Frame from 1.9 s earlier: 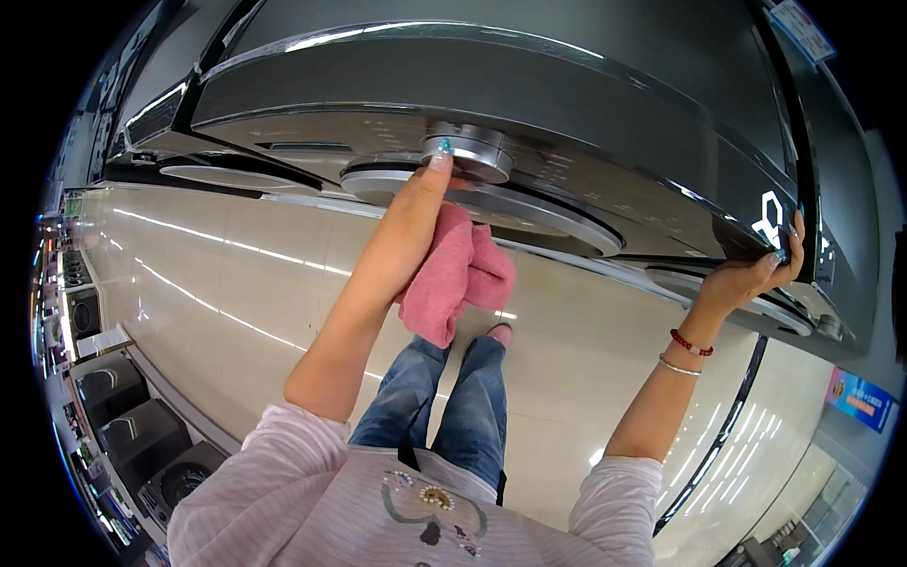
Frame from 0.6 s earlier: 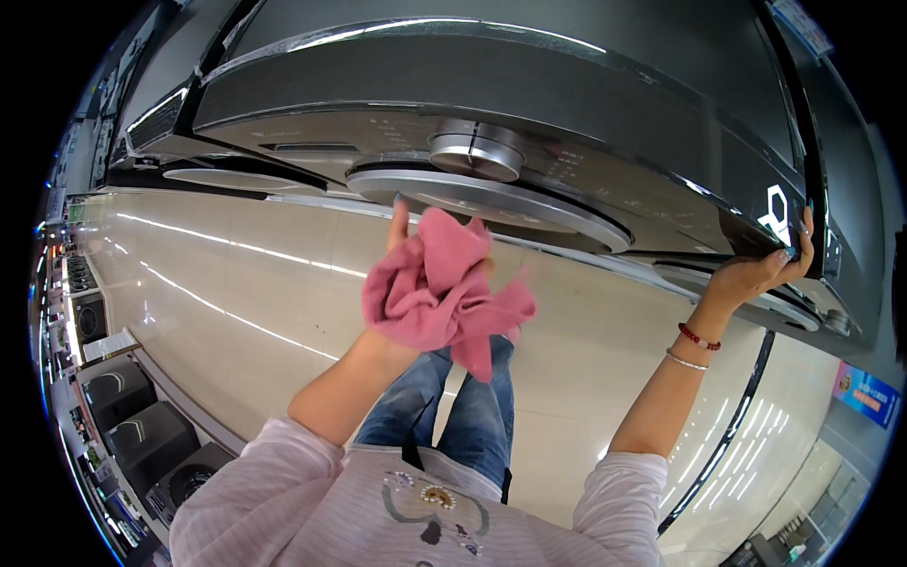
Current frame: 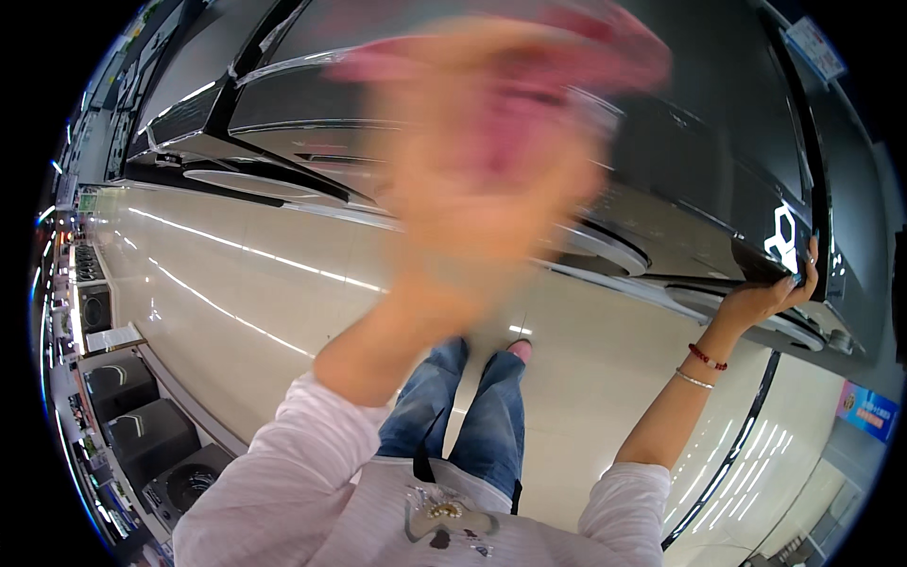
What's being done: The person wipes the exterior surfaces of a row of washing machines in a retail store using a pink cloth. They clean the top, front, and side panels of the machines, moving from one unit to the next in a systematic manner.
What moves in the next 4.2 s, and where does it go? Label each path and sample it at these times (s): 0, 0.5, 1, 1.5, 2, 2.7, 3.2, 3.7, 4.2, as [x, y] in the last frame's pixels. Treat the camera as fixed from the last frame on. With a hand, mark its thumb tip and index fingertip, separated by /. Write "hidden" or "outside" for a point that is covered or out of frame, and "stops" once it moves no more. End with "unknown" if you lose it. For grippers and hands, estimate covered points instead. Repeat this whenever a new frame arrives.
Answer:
pink cloth: [531, 78] [511, 84] [305, 93] [295, 105] [267, 137] [416, 193] [541, 226] [507, 263] [396, 338]
left hand: [573, 133]/[536, 44] [636, 154]/[636, 109] [350, 97]/[369, 59] [284, 91]/[293, 63] [245, 98]/[251, 110] [439, 187]/[415, 173] [597, 258]/[611, 241] [542, 296]/[540, 288] [412, 318]/[411, 324]
right hand: [792, 274]/[808, 256] [800, 280]/[812, 258] [804, 289]/[814, 267] [801, 286]/[813, 267] [802, 285]/[816, 267] [800, 276]/[812, 257] [670, 305]/[687, 295] [647, 272]/[639, 266] [631, 274]/[642, 278]

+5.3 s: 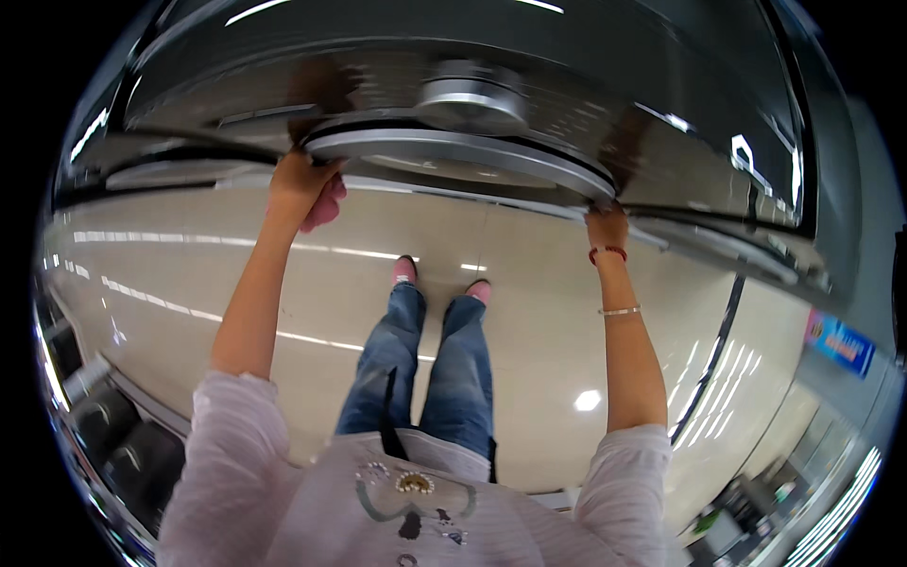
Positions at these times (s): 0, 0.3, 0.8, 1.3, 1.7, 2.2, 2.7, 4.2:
pink cloth: [325, 203] [324, 212] [308, 208] [294, 199] [304, 201] [291, 197] [299, 199] [345, 382]
left hand: [343, 160]/[321, 164] [338, 171]/[308, 167] [325, 164]/[296, 169] [304, 157]/[291, 156] [308, 156]/[302, 162] [300, 154]/[283, 145] [310, 154]/[300, 153] [313, 382]/[317, 389]
right hand: [592, 204]/[599, 203] [582, 203]/[592, 208] [584, 202]/[584, 199] [584, 204]/[607, 187] [582, 195]/[592, 185] [583, 198]/[590, 192] [576, 200]/[581, 190] [365, 371]/[380, 367]

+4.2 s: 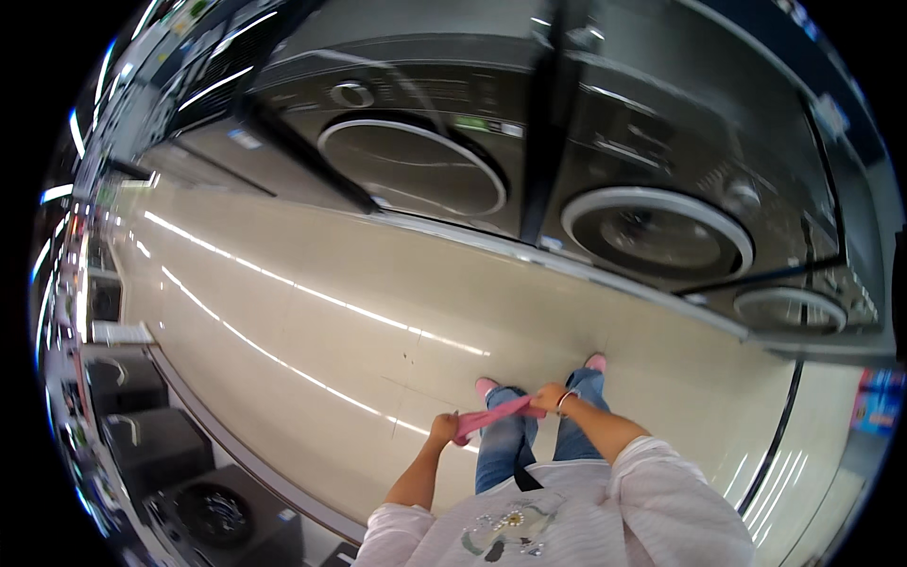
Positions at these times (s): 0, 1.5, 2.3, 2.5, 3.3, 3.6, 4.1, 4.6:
pink cloth: [496, 415] [371, 188] [353, 130] [353, 125] [358, 119] [367, 118] [352, 102] [366, 120]
left hand: [457, 412]/[454, 422] [317, 183]/[337, 184] [354, 118]/[344, 103] [360, 113]/[352, 97] [351, 124]/[350, 107] [345, 137]/[332, 115] [340, 119]/[334, 92] [343, 124]/[337, 102]
right hand: [529, 404]/[538, 405] [407, 181]/[392, 189] [379, 157]/[381, 151] [372, 156]/[370, 147] [369, 128]/[383, 123] [388, 110]/[404, 106] [336, 123]/[340, 110] [377, 141]/[380, 126]

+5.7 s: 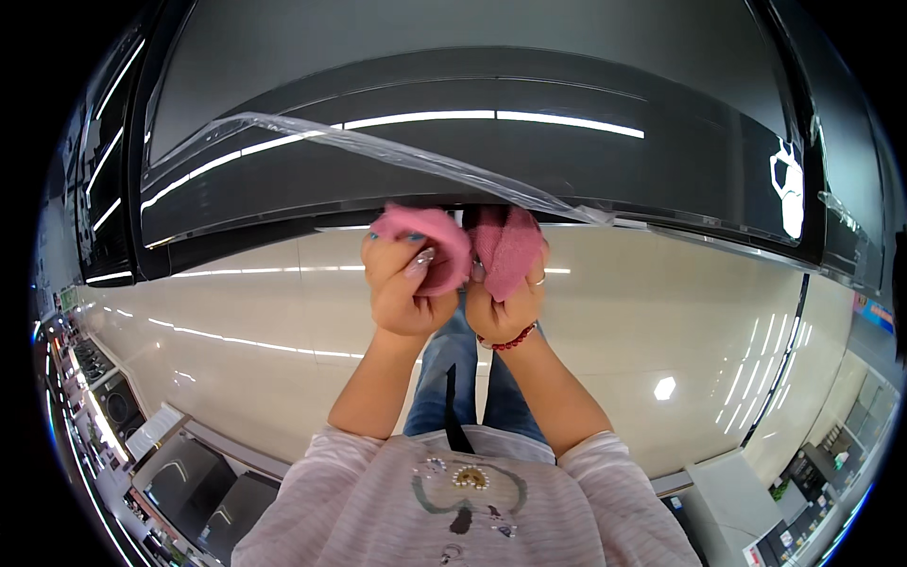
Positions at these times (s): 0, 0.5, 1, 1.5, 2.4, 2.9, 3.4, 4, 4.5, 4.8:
pink cloth: [465, 249] [468, 236] [754, 215] [770, 242] [347, 193] [271, 203] [697, 185] [725, 249] [769, 191] [691, 192]
clear plastic film strip: [397, 153] [397, 153] [397, 153] [397, 153] [316, 90] [292, 85] [476, 41] stops
left hand: [441, 254]/[424, 256] [430, 249]/[428, 217] [720, 221]/[755, 171] [767, 261]/[784, 239] [340, 228]/[310, 165] [273, 236]/[210, 185] [549, 193]/[472, 68] [733, 302]/[763, 279] [620, 335]/[661, 318] [542, 335]/[571, 319]
right hand: [477, 265]/[475, 247] [485, 294]/[491, 255] [734, 273]/[756, 231] [746, 294]/[753, 260] [314, 288]/[310, 230] [258, 284]/[247, 244] [656, 189]/[726, 170] [730, 257]/[723, 236] [749, 190]/[775, 186] [602, 189]/[645, 179]

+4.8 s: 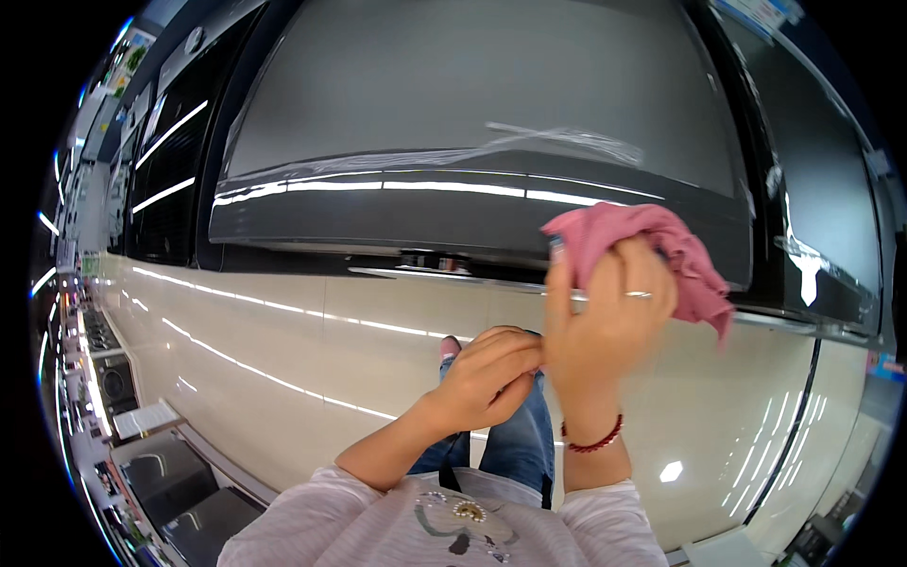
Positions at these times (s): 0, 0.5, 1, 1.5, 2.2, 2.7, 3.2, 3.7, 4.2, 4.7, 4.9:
pink cloth: [638, 248] [343, 219] [248, 202] [250, 218] [433, 345] [565, 426] [546, 425] [524, 407] [544, 339] stops
left hand: [524, 368]/[547, 353] [343, 337]/[343, 321] [283, 322]/[281, 310] [319, 325]/[319, 302] [451, 394]/[447, 370] [535, 421]/[560, 395] [503, 423]/[501, 406] [467, 411]/[462, 403] [471, 343]/[462, 333] [443, 343]/[455, 313] [435, 338]/[449, 315]
right hand: [568, 248]/[600, 240] [304, 248]/[309, 234] [215, 232]/[216, 227] [234, 282]/[228, 271] [453, 338]/[453, 344] [565, 418]/[553, 425] [603, 454]/[605, 438] [582, 431]/[577, 419] [626, 366]/[625, 357] [635, 350]/[641, 337] [638, 348]/[646, 329]

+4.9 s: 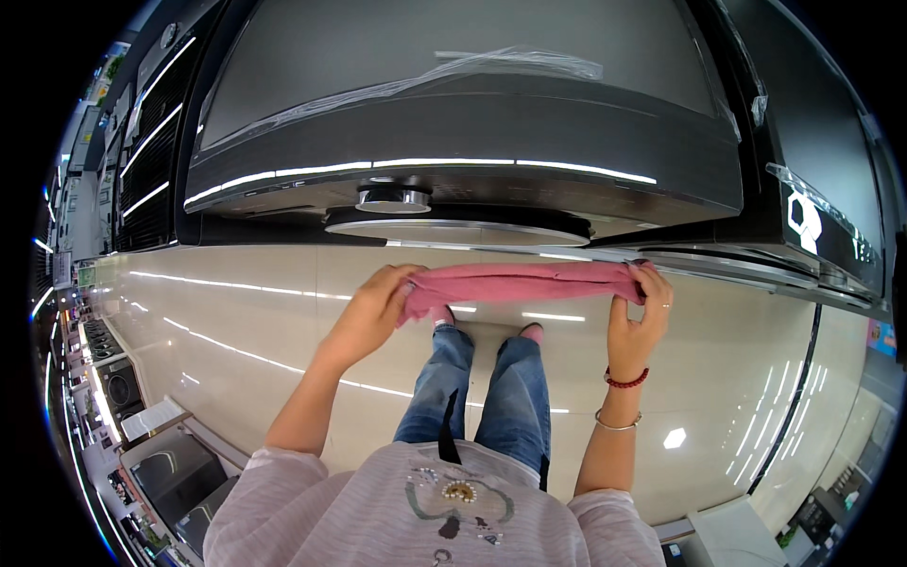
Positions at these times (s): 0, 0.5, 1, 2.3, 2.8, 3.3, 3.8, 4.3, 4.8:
pink cloth: [517, 282] [480, 247] [468, 226] [369, 232] [420, 349] [425, 330] [469, 338] [497, 326] [473, 329]
left hand: [407, 291]/[420, 266] [376, 268]/[379, 251] [359, 228]/[362, 217] [347, 242]/[350, 231] [388, 348]/[387, 349] [383, 332]/[377, 325] [396, 332]/[386, 341] [377, 309]/[381, 304] [348, 300]/[356, 292]
right hand: [626, 295]/[633, 273] [596, 266]/[610, 256] [573, 251]/[564, 228] [370, 248]/[361, 220] [439, 336]/[452, 334] [457, 327]/[464, 332] [540, 340]/[525, 326] [602, 343]/[589, 323] [586, 323]/[574, 304]

